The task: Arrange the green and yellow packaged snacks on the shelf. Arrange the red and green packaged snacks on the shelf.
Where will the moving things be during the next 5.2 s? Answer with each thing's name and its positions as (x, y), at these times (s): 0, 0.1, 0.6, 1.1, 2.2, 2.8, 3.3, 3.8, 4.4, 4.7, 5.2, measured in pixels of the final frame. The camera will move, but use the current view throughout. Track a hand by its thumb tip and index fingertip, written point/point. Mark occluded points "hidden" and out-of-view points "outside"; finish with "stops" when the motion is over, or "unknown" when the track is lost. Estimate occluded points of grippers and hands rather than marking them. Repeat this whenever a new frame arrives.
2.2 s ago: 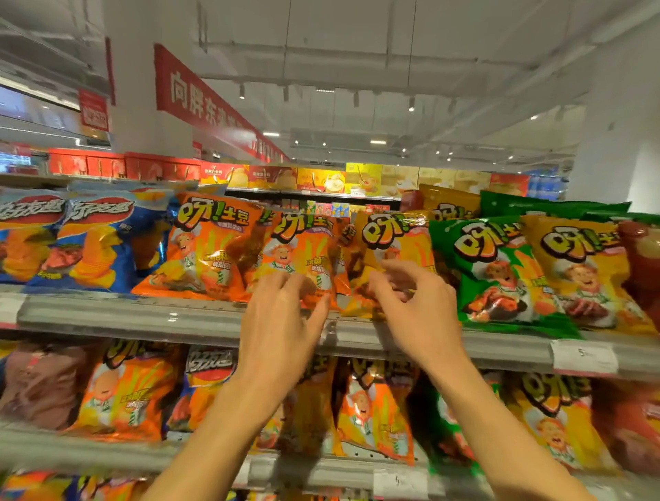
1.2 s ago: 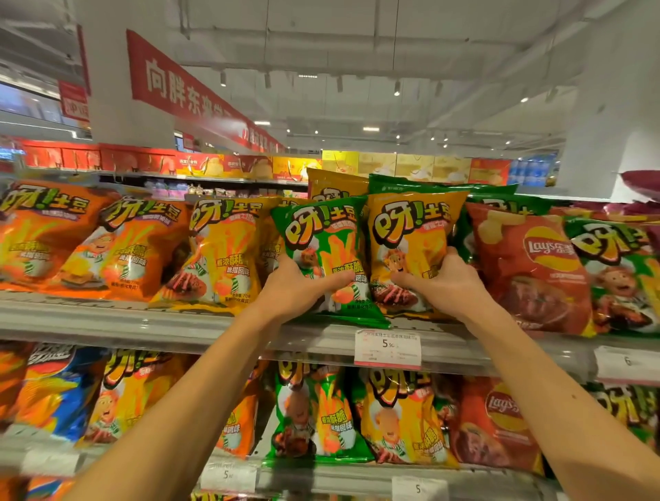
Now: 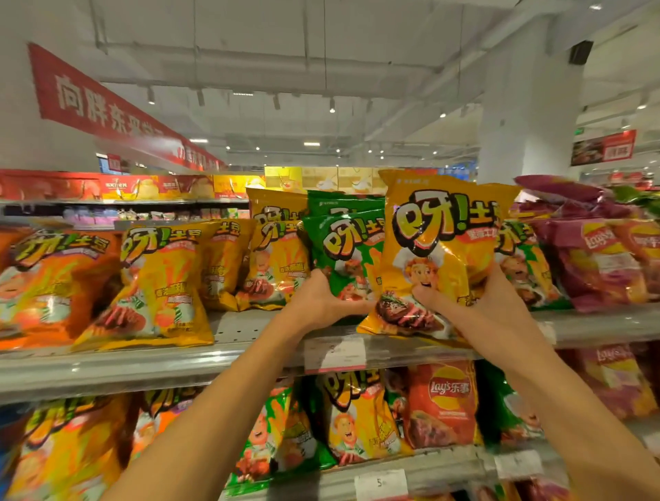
yellow Ya! Tudou snack bag: (438, 253) (410, 248) (272, 252) (265, 268) (261, 273) stops
red Lay's chip bag: (459, 265) (459, 265) (459, 265) (459, 265) (439, 266) (431, 244) (492, 258) (496, 257) (518, 262) stops
green Ya! Tudou snack bag: (528, 263) (528, 263) (528, 263) (528, 263) (502, 266) (514, 243) (640, 261) (600, 255) (446, 256) (437, 263) (442, 267)
left hand: (378, 303)/(338, 282) (341, 319)/(316, 301) (241, 331)/(226, 329) (254, 317)/(239, 326) (514, 269)/(452, 266) (507, 250)/(436, 236) (554, 269)/(484, 254) (543, 299)/(485, 274) (466, 318)/(436, 317) (464, 313)/(439, 311) (478, 318)/(455, 311)
right hand: (416, 290)/(449, 253) (383, 282)/(422, 248) (247, 284)/(306, 257) (251, 288)/(310, 259) (506, 275)/(502, 282) (522, 258)/(531, 252) (639, 281)/(647, 266) (602, 279)/(609, 253) (443, 271)/(458, 263) (435, 278)/(430, 278) (490, 270)/(488, 258)

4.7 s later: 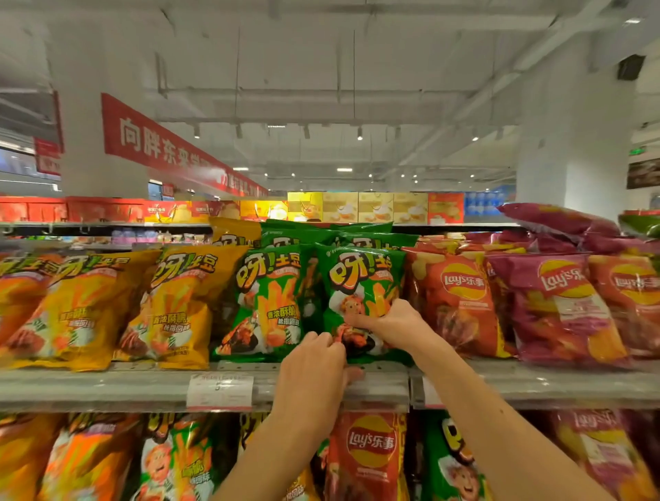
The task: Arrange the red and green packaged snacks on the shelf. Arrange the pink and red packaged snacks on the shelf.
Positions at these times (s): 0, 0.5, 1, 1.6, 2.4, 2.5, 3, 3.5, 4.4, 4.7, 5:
pink Lay's chip bag: (565, 308) (565, 308) (565, 308) (557, 308) (624, 302) (616, 302) (633, 306) stops
red Lay's chip bag: (631, 303) (631, 303) (631, 303) (619, 303) outside outside outside (527, 291) (528, 305) (516, 307) (516, 307)
left hand: (366, 359)/(345, 354) (381, 365)/(361, 355) (648, 324)/(522, 292) (614, 321)/(510, 305) outside/(566, 295) outside/(557, 296) (632, 356)/(566, 333) (567, 352)/(540, 349) (579, 343)/(551, 352) outside outside
right hand: (341, 317)/(357, 315) (395, 312)/(414, 296) (654, 311)/outside (622, 322)/(611, 313) outside outside outside (552, 313)/(549, 296) (604, 324)/(583, 304) outside outside

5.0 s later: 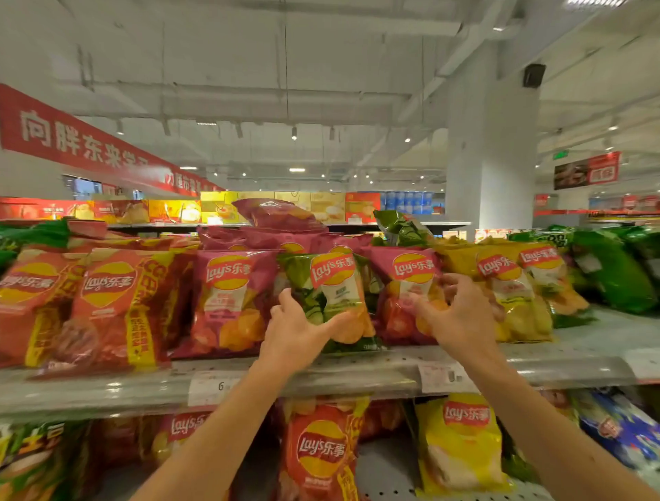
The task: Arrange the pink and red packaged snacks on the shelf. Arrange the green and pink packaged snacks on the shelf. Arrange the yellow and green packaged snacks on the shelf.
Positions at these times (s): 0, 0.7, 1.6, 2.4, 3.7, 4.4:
green Lay's cucumber chip bag: (332, 300) (338, 300) (412, 290) (419, 293) stops
pink Lay's chip bag: (409, 293) (402, 289) (552, 284) (359, 275) (332, 300) (332, 300)
green Lay's cucumber chip bag: (552, 283) (552, 283) (552, 283) (552, 283) (552, 283) (532, 281)
left hand: (357, 313)/(290, 285) (361, 315)/(340, 312) (446, 305)/(390, 295) (307, 360)/(284, 359) (520, 298)/(481, 283) (537, 298)/(461, 288)
right hand: (402, 295)/(438, 278) (386, 310)/(416, 297) (530, 307)/(565, 286) (345, 298)/(374, 273) (563, 293)/(558, 297) (539, 302)/(539, 284)

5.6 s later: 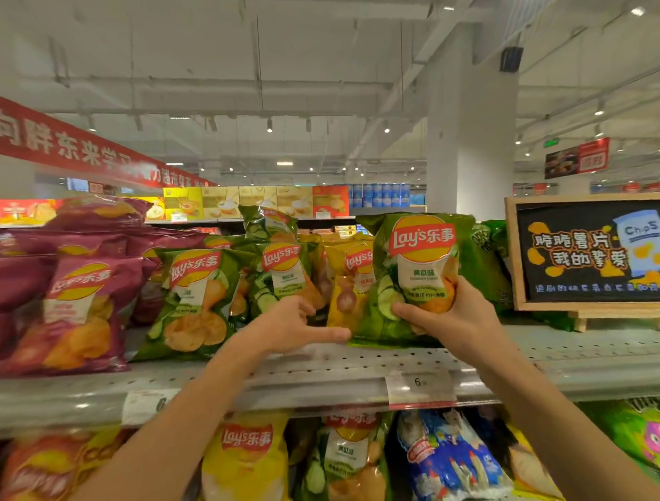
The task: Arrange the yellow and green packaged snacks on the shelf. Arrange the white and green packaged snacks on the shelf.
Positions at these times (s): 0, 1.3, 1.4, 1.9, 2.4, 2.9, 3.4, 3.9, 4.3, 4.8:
green Lay's cucumber chip bag: (418, 277) (303, 299) (303, 299) hidden hidden hidden hidden hidden hidden hidden
left hand: (350, 334)/(323, 319) (520, 443)/(505, 428) (642, 480)/(620, 464) outside outside outside outside outside outside outside
right hand: (392, 309)/(422, 279) outside outside unknown

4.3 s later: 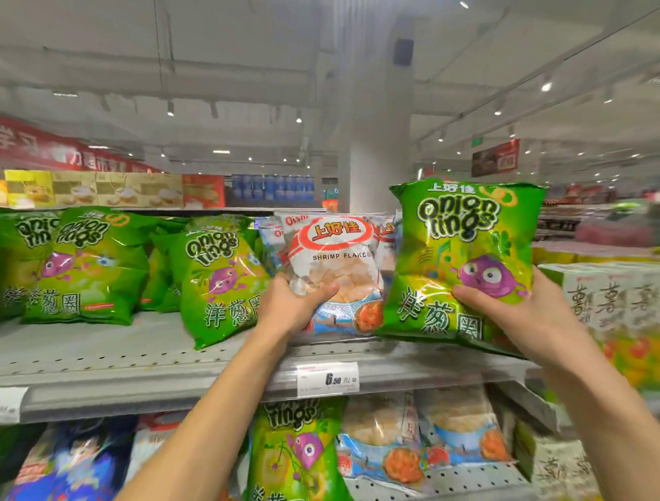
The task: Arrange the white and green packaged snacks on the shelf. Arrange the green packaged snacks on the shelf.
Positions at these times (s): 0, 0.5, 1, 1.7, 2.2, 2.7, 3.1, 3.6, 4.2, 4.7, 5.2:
white Oishi shrimp flakes bag: (335, 274) (345, 276) (355, 277) stops
green onion rings bag: (464, 263) (353, 258) (232, 283) (237, 279) stops
white Oishi shrimp flakes bag: (155, 439) (155, 439) (155, 439) (155, 439) (155, 439) (184, 462) (185, 461) (210, 452) (297, 441) (303, 444) (308, 446)
green onion rings bag: (296, 450) (296, 450) (296, 450) (296, 450) (296, 450) (293, 452) (288, 453) (342, 450) (440, 492) outside (170, 455)
left hand: (339, 284)/(305, 286) (237, 292)/(226, 325) (162, 357)/(134, 359) (124, 397)/(121, 400) outside (185, 494)/(135, 472) (184, 482)/(156, 468) (217, 471)/(183, 454) (307, 474)/(266, 462) outside outside
right hand: (454, 295)/(474, 270) (341, 291)/(374, 262) (219, 309)/(248, 294) (298, 380)/(326, 357) outside/(352, 492) (289, 481)/(327, 443) (275, 472)/(313, 452) (326, 471)/(361, 452) outside outside (145, 477)/(189, 452)

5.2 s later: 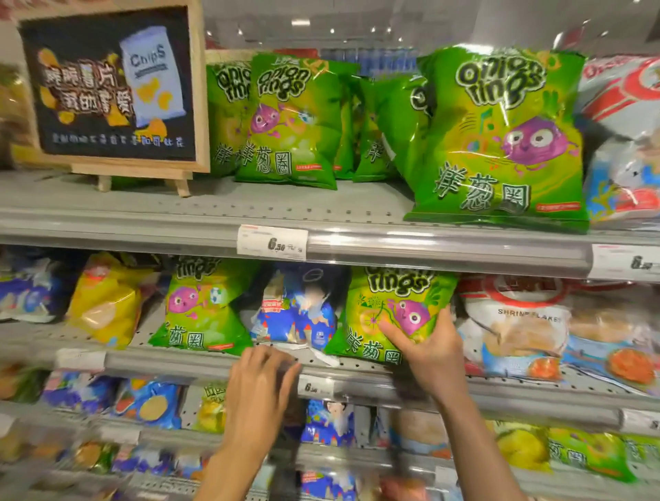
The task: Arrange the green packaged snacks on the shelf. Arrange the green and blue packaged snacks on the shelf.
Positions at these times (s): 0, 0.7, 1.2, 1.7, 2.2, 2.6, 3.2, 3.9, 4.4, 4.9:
green onion rings bag: (203, 305) (203, 305) (203, 305) (216, 306) (236, 309) (229, 308) (319, 317) (319, 312) (382, 321) (382, 321)
blue Lonely God snack bag: (297, 308) (297, 308) (297, 308) (292, 306) (291, 306) (284, 305) (414, 357) (361, 356) (227, 325) (183, 300)
left hand: (297, 364)/(290, 368) (307, 367)/(292, 367) (293, 369)/(287, 364) (187, 323)/(161, 299) (201, 315)/(198, 293) (195, 307)/(193, 291) (288, 324)/(267, 304) (286, 328)/(269, 304) (160, 351)/(147, 336) (135, 359)/(127, 357)
right hand: (380, 326)/(413, 314) (388, 336)/(425, 334) (356, 331)/(380, 313) (284, 308)/(336, 293) (280, 313)/(311, 309) (275, 309)/(310, 302) (380, 402)/(423, 390) (334, 415)/(368, 389) (199, 365)/(250, 342) (174, 313)/(204, 303)

